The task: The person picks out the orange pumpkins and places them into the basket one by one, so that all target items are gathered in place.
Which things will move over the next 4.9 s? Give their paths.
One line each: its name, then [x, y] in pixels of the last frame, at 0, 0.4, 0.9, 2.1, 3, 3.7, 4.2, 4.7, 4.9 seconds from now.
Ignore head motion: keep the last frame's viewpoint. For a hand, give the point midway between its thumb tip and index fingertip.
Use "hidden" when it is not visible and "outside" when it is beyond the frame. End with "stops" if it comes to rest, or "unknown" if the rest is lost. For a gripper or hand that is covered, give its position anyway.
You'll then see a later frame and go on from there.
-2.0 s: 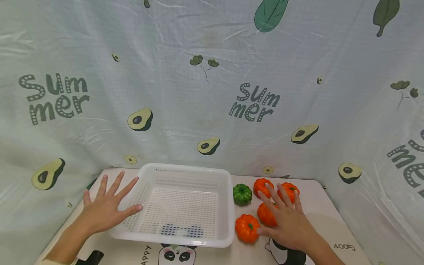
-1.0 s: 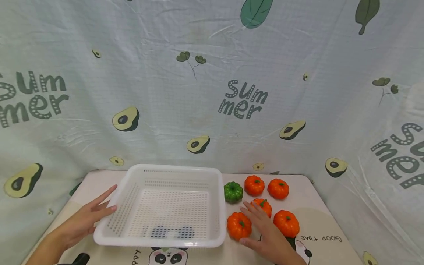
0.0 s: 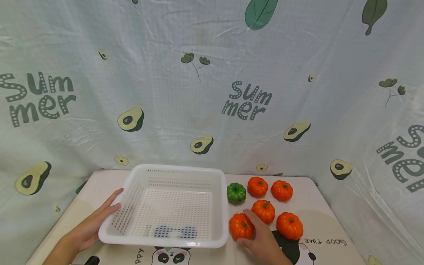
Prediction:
orange toy pumpkin: [241, 227] [242, 227] [244, 226] [244, 212] [231, 199] [219, 196] [210, 194] [200, 192] [196, 193]
right hand: [236, 224] [236, 226] [239, 226] [241, 210] [229, 197] [215, 194] [206, 192] [196, 191] [192, 191]

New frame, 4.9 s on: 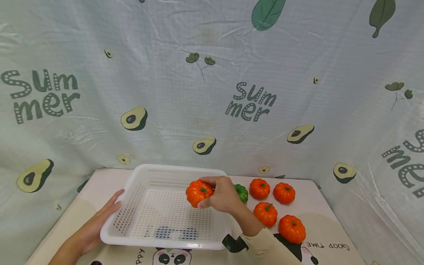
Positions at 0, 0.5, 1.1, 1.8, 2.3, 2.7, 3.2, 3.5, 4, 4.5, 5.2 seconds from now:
orange toy pumpkin: [199, 194] [191, 193] [184, 193] [176, 191] [172, 189] [170, 189] [165, 188] [164, 187] [163, 187] [159, 187] [158, 186]
right hand: [195, 192] [187, 192] [180, 192] [170, 190] [166, 189] [164, 188] [160, 187] [159, 186] [157, 186] [154, 186] [154, 185]

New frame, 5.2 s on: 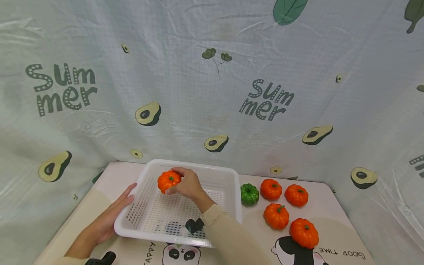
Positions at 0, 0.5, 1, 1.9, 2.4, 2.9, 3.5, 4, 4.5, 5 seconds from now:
orange toy pumpkin: [170, 182] [168, 183] [168, 184] [169, 187] stops
right hand: [165, 181] [164, 182] [164, 183] [164, 187] [163, 189] [163, 190] [164, 188] [167, 181] [181, 176] [201, 176]

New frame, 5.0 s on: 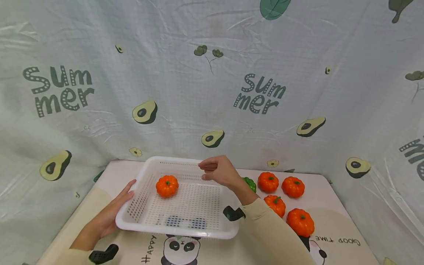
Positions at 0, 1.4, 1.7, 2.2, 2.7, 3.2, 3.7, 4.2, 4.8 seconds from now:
orange toy pumpkin: [274, 206] [274, 206] [274, 206] [274, 206] [273, 205] [274, 204] [275, 201] [272, 198] [267, 196]
right hand: [197, 171] [263, 196] [274, 199] [277, 199] [272, 205] [273, 204] [274, 200] [272, 197] [265, 195]

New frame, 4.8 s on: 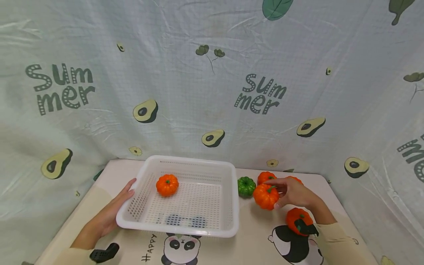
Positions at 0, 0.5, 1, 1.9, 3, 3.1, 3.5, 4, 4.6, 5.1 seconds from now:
orange toy pumpkin: [266, 197] [261, 195] [255, 192] [242, 190] [225, 186] [224, 186] [219, 185] [212, 183] [202, 184] [194, 180]
right hand: [264, 195] [260, 193] [254, 192] [240, 188] [223, 185] [222, 185] [218, 184] [209, 183] [200, 182] [192, 180]

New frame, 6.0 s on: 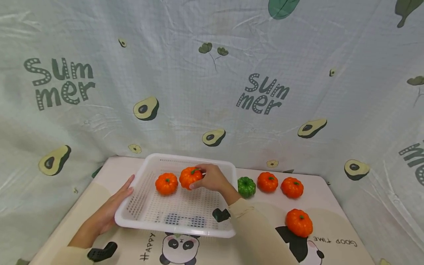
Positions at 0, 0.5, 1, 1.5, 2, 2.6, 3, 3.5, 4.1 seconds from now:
orange toy pumpkin: [191, 178] [188, 179] [189, 179] [189, 180] [189, 182] [189, 183] [189, 185] stops

